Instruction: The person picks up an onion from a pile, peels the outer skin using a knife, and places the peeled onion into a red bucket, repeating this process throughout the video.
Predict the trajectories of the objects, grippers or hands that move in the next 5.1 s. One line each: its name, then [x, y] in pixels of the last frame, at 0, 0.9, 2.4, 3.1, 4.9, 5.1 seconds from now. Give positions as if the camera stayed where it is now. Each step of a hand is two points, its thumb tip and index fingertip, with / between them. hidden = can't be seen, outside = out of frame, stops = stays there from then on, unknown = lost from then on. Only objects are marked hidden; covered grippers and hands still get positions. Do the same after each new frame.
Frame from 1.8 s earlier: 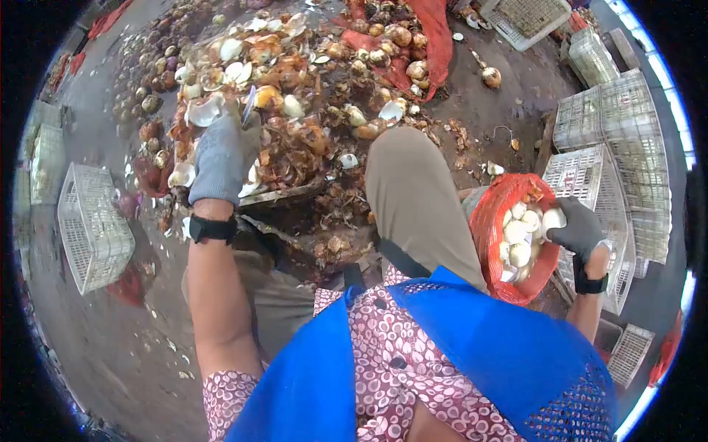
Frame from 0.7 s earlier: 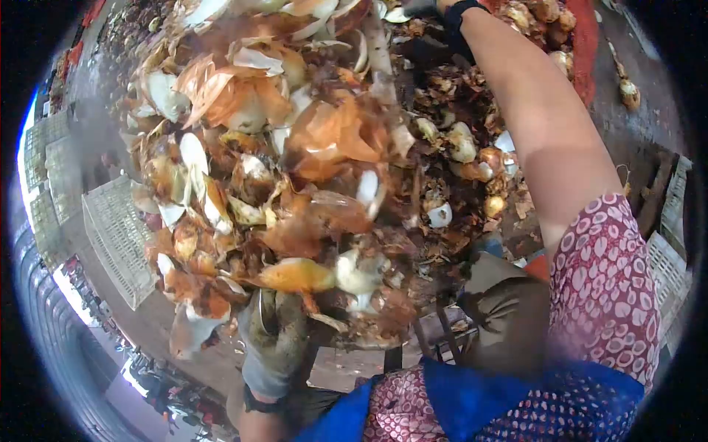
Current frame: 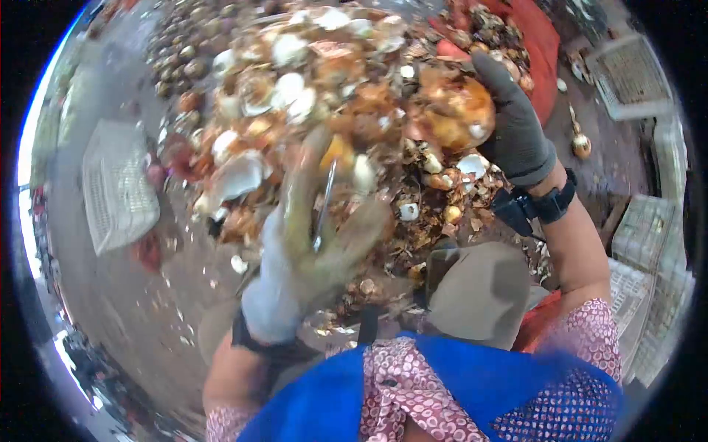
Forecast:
small paring knife: [325, 204] [142, 235] [313, 252] [310, 240] [193, 240] [248, 258]
large pale onion: [457, 113] [322, 213] [355, 281] [323, 314] [325, 283] [325, 273]
left hand: [370, 222]/[339, 153] [174, 231]/[198, 212] [275, 264]/[265, 230] [286, 250]/[276, 210] [266, 292]/[267, 255] [225, 247]/[240, 228]
right hand: [465, 74]/[435, 69] [375, 199]/[304, 167] [342, 300]/[313, 211] [325, 340]/[295, 253] [364, 255]/[327, 211] [348, 270]/[322, 224]

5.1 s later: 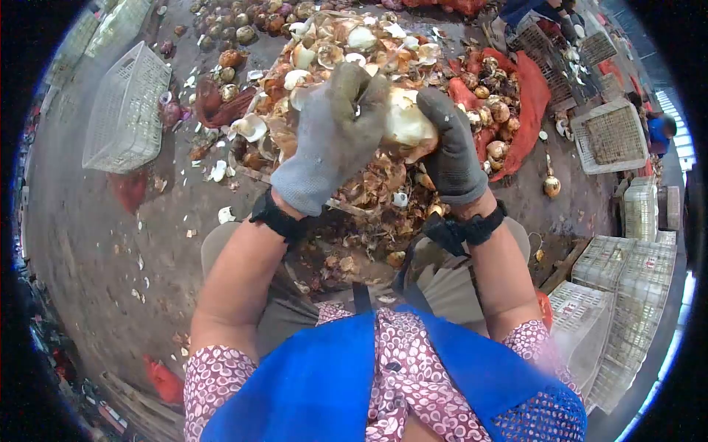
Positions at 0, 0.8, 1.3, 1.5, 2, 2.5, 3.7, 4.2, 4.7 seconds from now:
small paring knife: [360, 97] [311, 54] [377, 121] [384, 130] [388, 119] [378, 132] [353, 145] [379, 136] [381, 110]
large pale onion: [406, 123] [377, 76] [424, 98] [421, 101] [401, 122] [425, 106] [416, 163] [421, 130] [406, 138]
left hand: [358, 79]/[365, 78] [344, 79]/[355, 69] [347, 140]/[360, 88] [354, 149]/[365, 99] [351, 147]/[344, 115] [345, 152]/[348, 123] [351, 148]/[355, 111] [370, 168]/[373, 139] [390, 131]/[388, 118]
right hand: [418, 127]/[410, 97] [393, 87]/[387, 58] [420, 115]/[408, 75] [414, 121]/[408, 76] [387, 148]/[391, 90] [407, 126]/[415, 72] [454, 133]/[397, 134] [407, 157]/[404, 104] [401, 157]/[383, 122]

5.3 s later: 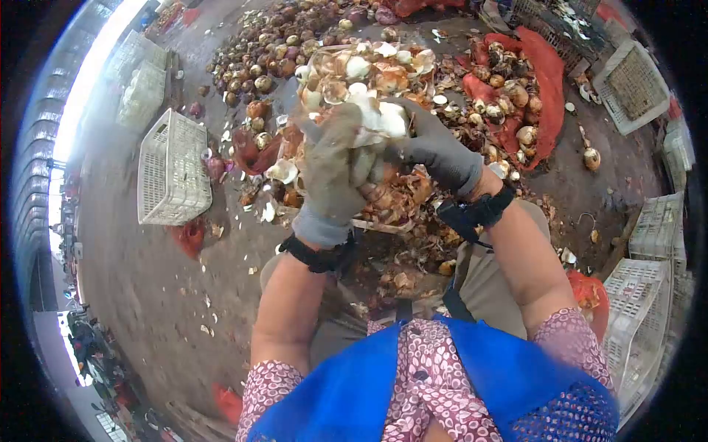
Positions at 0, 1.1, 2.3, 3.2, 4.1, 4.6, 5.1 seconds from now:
small paring knife: hidden [370, 148] [293, 105] [328, 98] [296, 104] [311, 104] [326, 105]
large pale onion: [383, 120] [408, 114] [382, 131] [390, 120] [378, 124] [393, 112] [377, 116]
left hand: [354, 128]/[367, 127] [359, 156]/[351, 127] [348, 144]/[354, 132] [357, 124]/[352, 107] [350, 120]/[349, 115] [317, 116]/[314, 105] [356, 132]/[361, 118]
right hand: [387, 147]/[378, 107] [405, 135]/[391, 113] [372, 169]/[365, 108] [371, 134]/[371, 105] [380, 101]/[362, 104] [404, 110]/[376, 97] [389, 107]/[367, 111]

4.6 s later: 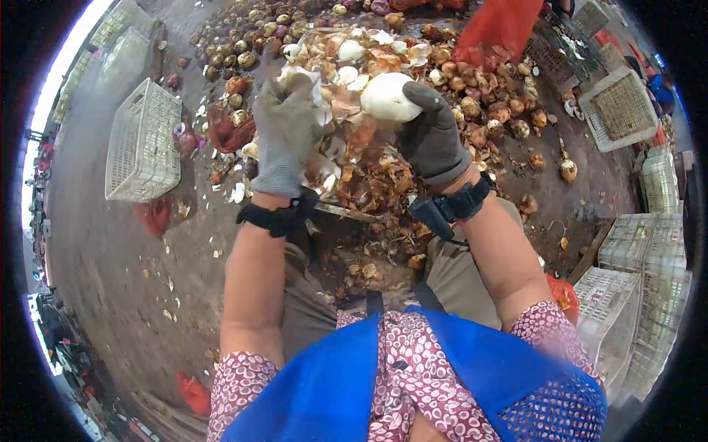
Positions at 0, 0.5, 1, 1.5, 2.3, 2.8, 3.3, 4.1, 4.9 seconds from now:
small paring knife: [309, 78] [324, 81] [327, 85] [331, 88] [380, 109] [396, 128] [399, 134] [296, 86] [363, 117]
large pale onion: [391, 97] [374, 100] [374, 100] [429, 88] [549, 329] hidden hidden hidden hidden
large reddish-brown onion: [528, 204] [528, 204] [528, 204] [528, 204] [528, 204] [521, 221] [519, 225] [365, 94] [403, 95]
left hand: [312, 91]/[309, 80] [352, 112]/[357, 99] [340, 90]/[332, 72] [342, 92]/[323, 78] [387, 126]/[386, 113] [409, 134]/[403, 113] [408, 137]/[407, 117] [301, 85]/[309, 67] [352, 130]/[344, 104]
right hand: [409, 95]/[379, 79] [395, 90]/[369, 92] [392, 93]/[367, 79] [481, 71]/[412, 59] [594, 312]/[594, 315] [505, 170]/[511, 173] [517, 231]/[524, 228] [340, 143]/[345, 73] [392, 123]/[381, 105]

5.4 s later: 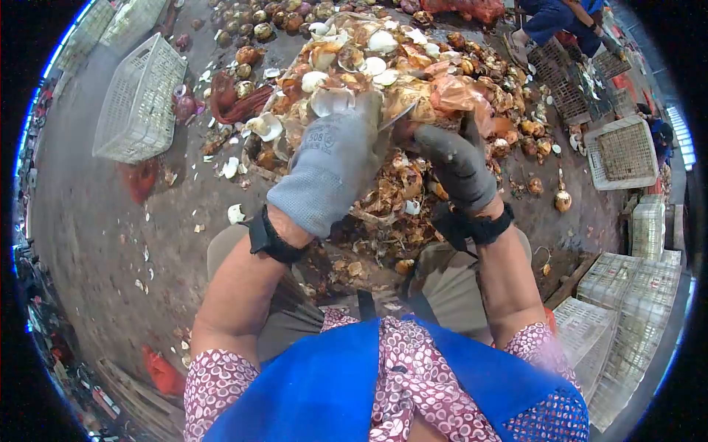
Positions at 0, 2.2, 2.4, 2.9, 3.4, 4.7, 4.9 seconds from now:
small paring knife: [393, 119] [330, 187] [322, 119] [313, 69] [402, 124] [400, 141] [401, 141]
large reddish-brown onion: [429, 104] [387, 140] [383, 87] [443, 98] [448, 103] [443, 150] [440, 144]
left hand: [371, 143]/[368, 106] [365, 119]/[365, 80] [341, 94]/[364, 74] [346, 85]/[357, 86] [396, 140]/[389, 119] [382, 134]/[396, 101] [388, 136]/[384, 113]
right hand: [424, 140]/[406, 123] [384, 184]/[379, 73] [421, 119]/[403, 58] [450, 114]/[441, 72] [428, 125]/[446, 69] [468, 149]/[428, 117] [425, 171]/[435, 106]

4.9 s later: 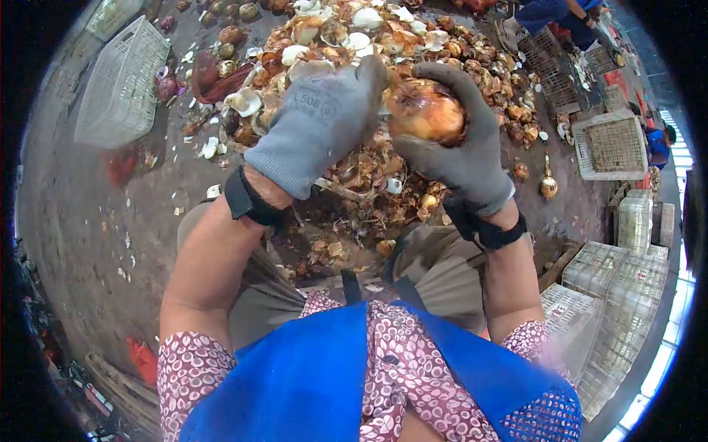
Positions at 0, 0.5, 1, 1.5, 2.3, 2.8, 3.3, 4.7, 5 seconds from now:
small paring knife: [383, 110] [380, 73] [321, 40] [304, 41] [403, 93] [385, 99] [366, 73] hidden [312, 91]
large reddish-brown onion: [425, 113] [417, 122] [398, 111] [453, 79] [444, 85] [466, 63] [419, 63] [376, 78] [391, 77]
left hand: [370, 105]/[366, 81] [399, 124]/[399, 115] [370, 62]/[388, 74] [335, 52]/[338, 49] [401, 103]/[392, 98] [388, 111]/[379, 105] [345, 92]/[340, 74] [355, 51]/[347, 30] [316, 35]/[334, 36]
right hand: [407, 138]/[420, 72] [401, 145]/[400, 80] [425, 100]/[383, 81] [476, 74]/[444, 61] [427, 105]/[432, 57] [464, 73]/[446, 45] [410, 63]/[410, 39] [398, 85]/[375, 61] [408, 87]/[384, 50]

